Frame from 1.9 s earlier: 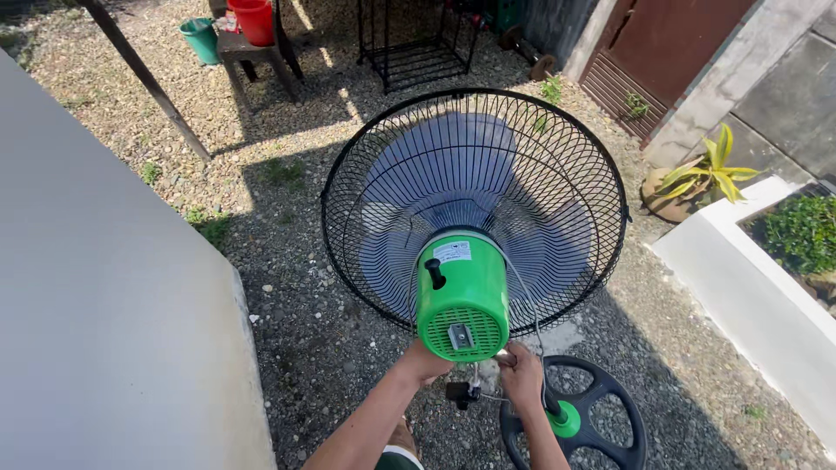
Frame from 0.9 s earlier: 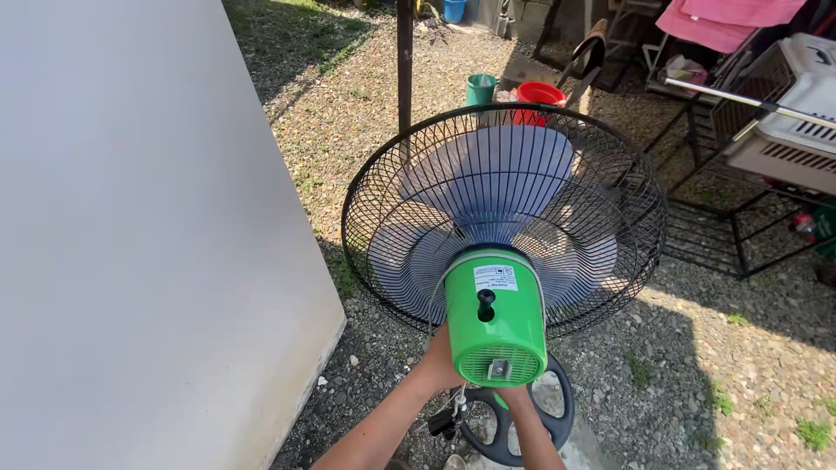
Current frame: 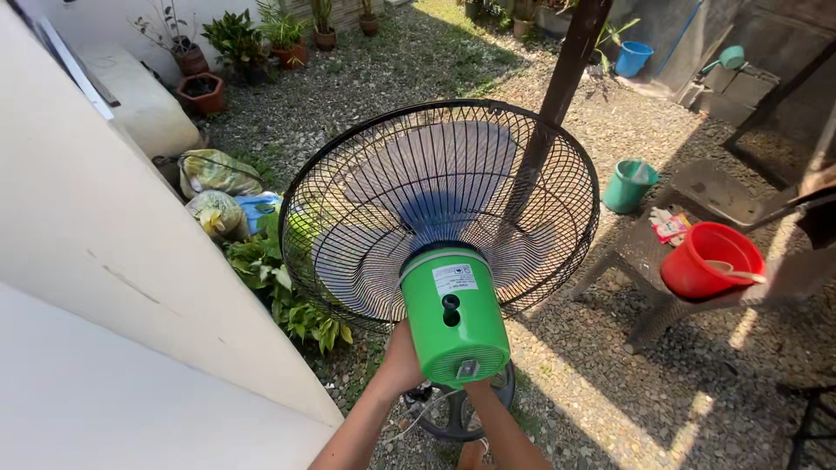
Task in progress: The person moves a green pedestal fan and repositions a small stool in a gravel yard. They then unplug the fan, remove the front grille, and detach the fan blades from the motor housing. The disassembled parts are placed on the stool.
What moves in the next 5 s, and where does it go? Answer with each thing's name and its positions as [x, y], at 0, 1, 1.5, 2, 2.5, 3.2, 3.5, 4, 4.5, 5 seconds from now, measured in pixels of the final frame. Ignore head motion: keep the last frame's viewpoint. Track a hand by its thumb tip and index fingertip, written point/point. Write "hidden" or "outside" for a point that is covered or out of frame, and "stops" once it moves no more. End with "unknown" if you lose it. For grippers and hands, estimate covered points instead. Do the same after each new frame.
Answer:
green pedestal fan: [452, 307] [535, 80] [522, 30] [547, 1] [609, 39] outside [640, 8] [661, 3] [652, 20] [645, 28]
left hand: [452, 341]/[447, 321] [515, 153]/[518, 147] [506, 98]/[502, 100] [534, 65]/[534, 67] [598, 59]/[601, 61] [621, 40]/[623, 41] [620, 46]/[619, 47] [644, 35]/[643, 36] [632, 53]/[632, 53] [623, 64]/[623, 62]

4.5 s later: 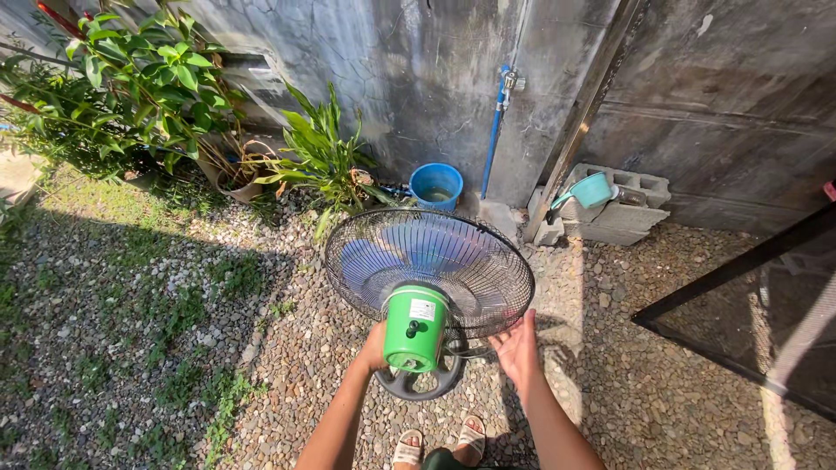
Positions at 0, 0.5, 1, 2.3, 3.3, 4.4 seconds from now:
green pedestal fan: [417, 321] [419, 310] [417, 302] hidden hidden outside
left hand: [416, 350]/[416, 329] [410, 336]/[407, 318] [404, 331]/[400, 302] outside outside outside
right hand: [535, 311]/[515, 314] [513, 326]/[514, 318] [522, 380]/[526, 365] outside unknown

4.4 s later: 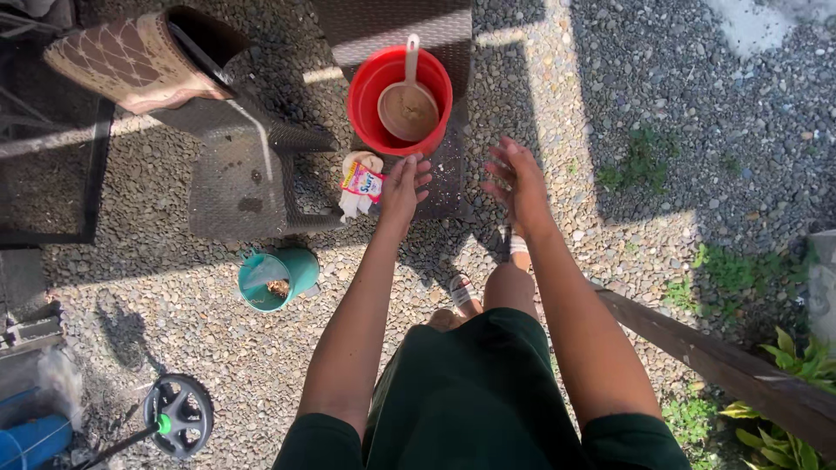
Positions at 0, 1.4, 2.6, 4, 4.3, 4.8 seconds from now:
brown plastic chair: [408, 124] [419, 90] [398, 67] [427, 109] stops
brown patterned mat: [144, 59] [144, 59] [144, 59] [138, 121] [157, 93] [158, 62]
red plastic bucket: [400, 102] [419, 104] [414, 83] [392, 112] stops
beige water dipper: [408, 110] [411, 108] [418, 89] [396, 114] stops
pink Surf detergent sachet: [364, 183] [393, 178] [419, 149] hidden hidden hidden
white cloth rag: [357, 185] [380, 172] [403, 148] hidden hidden hidden
left hand: [410, 160]/[421, 156] [391, 171]/[373, 188] [363, 147]/[360, 168] [200, 104]/[189, 113] [134, 70]/[130, 76] [74, 14]/[83, 29]
right hand: [513, 147]/[502, 136] [448, 9]/[450, 11] outside [314, 70]/[306, 63] [297, 52]/[295, 48] [214, 45]/[215, 32]

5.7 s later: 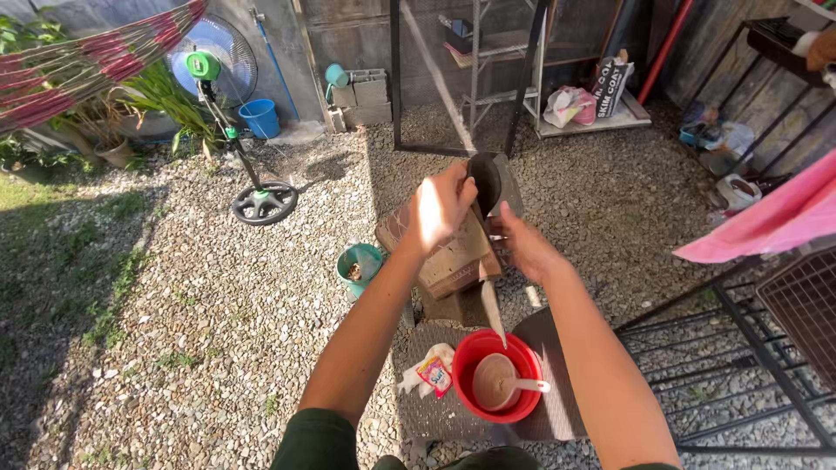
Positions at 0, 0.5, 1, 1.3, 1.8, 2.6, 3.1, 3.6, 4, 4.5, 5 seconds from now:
brown plastic chair: [483, 385] [483, 385] [483, 385] [483, 385] [483, 385] [483, 385] [483, 385] [518, 386] [522, 393] [516, 382] [488, 389]
brown patterned mat: [451, 235] [492, 293] [609, 291] [693, 391] [757, 378] [771, 431] outside outside hidden hidden hidden
red plastic bucket: [496, 376] [496, 376] [496, 376] [496, 376] [496, 376] [496, 376] [496, 376] [496, 376] [509, 393] [503, 395] [477, 408]
beige water dipper: [498, 381] [498, 381] [498, 381] [498, 381] [498, 381] [498, 381] [498, 381] [498, 381] [508, 393] [501, 394] [476, 407]
pink Surf detergent sachet: [435, 375] [435, 375] [435, 375] [435, 375] [435, 375] [435, 375] [435, 375] [435, 375] [446, 380] [432, 373] [399, 396]
white cloth rag: [428, 364] [428, 364] [428, 364] [428, 364] [428, 364] [428, 364] [428, 364] [428, 364] [448, 368] [437, 359] [403, 378]
left hand: [471, 183]/[464, 180] [583, 315]/[576, 307] [814, 369]/[824, 342] outside/[833, 360] [641, 344]/[621, 355] outside [692, 436]/[653, 450] [455, 398]/[442, 408] [423, 379]/[403, 386] [428, 377]/[411, 384] [394, 397]/[389, 402]
right hand: [500, 208]/[480, 225] [595, 289]/[567, 281] [804, 304]/[777, 302] [808, 318]/[780, 323] outside outside [775, 393]/[786, 366] [588, 370]/[590, 349] [588, 378]/[615, 365] [611, 384]/[625, 376] [589, 382]/[600, 372]

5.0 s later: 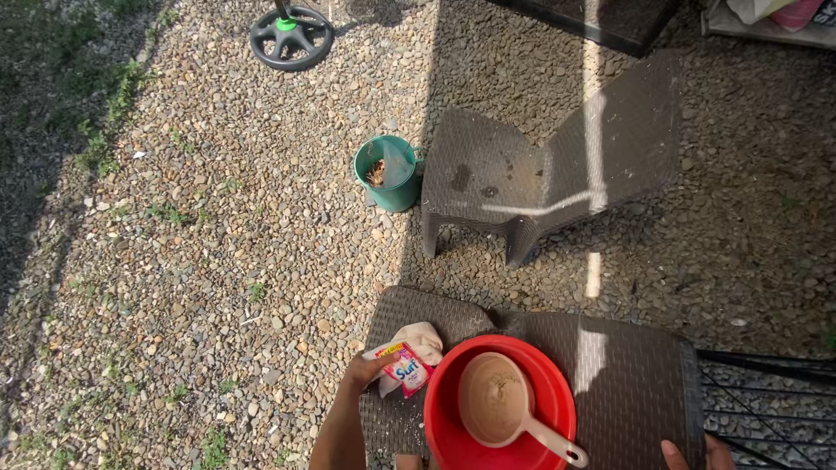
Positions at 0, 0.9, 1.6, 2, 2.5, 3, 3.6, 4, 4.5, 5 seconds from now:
brown plastic chair: [522, 392] [284, 390] [92, 322] [38, 238] [114, 134] [222, 69] outside outside outside outside
red plastic bucket: [499, 405] [191, 464] outside outside [23, 118] [156, 33] outside outside outside outside
beige water dipper: [498, 399] [202, 447] outside outside [34, 120] [158, 37] outside outside outside outside
pink Surf detergent sachet: [405, 368] outside outside outside [4, 140] [140, 53] outside outside outside outside
white cloth rag: [415, 345] [141, 447] outside outside [28, 126] [163, 46] outside outside outside outside
left hand: [399, 354]/[393, 350] [154, 466]/outside outside outside [32, 144]/[54, 161] [159, 65]/[172, 84] outside/[262, 2] outside outside outside
right hand: [664, 430]/[684, 419] [379, 315]/[376, 294] [130, 229]/[132, 222] [33, 146]/[43, 136] [125, 69]/[153, 68] [265, 12]/[281, 22] outside outside outside outside

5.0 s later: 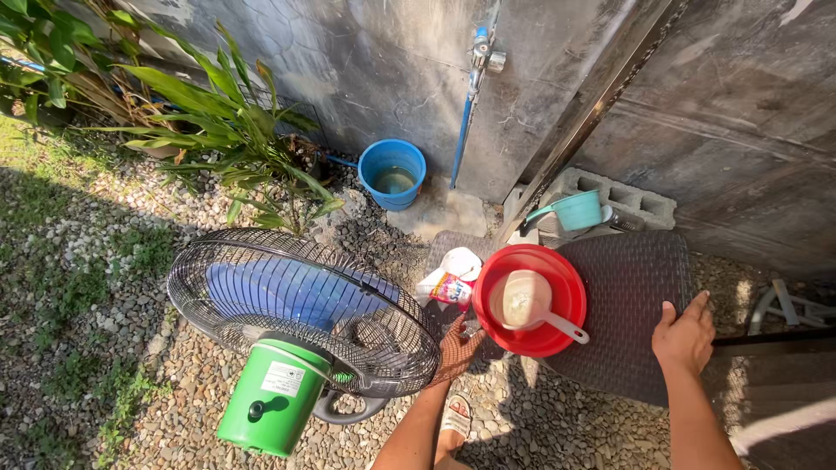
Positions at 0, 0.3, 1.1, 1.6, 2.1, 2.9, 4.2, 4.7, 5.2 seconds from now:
red plastic bucket: [529, 300] [566, 320] [566, 320] [566, 320] [566, 320] hidden hidden hidden hidden
beige water dipper: [524, 300] [556, 321] [556, 321] [556, 321] hidden hidden hidden hidden hidden
left hand: [484, 334]/[462, 314] [484, 371]/[476, 354] outside/[472, 469] outside outside outside outside outside outside
right hand: [665, 302]/[705, 291] [594, 372]/[639, 352] outside outside outside unknown

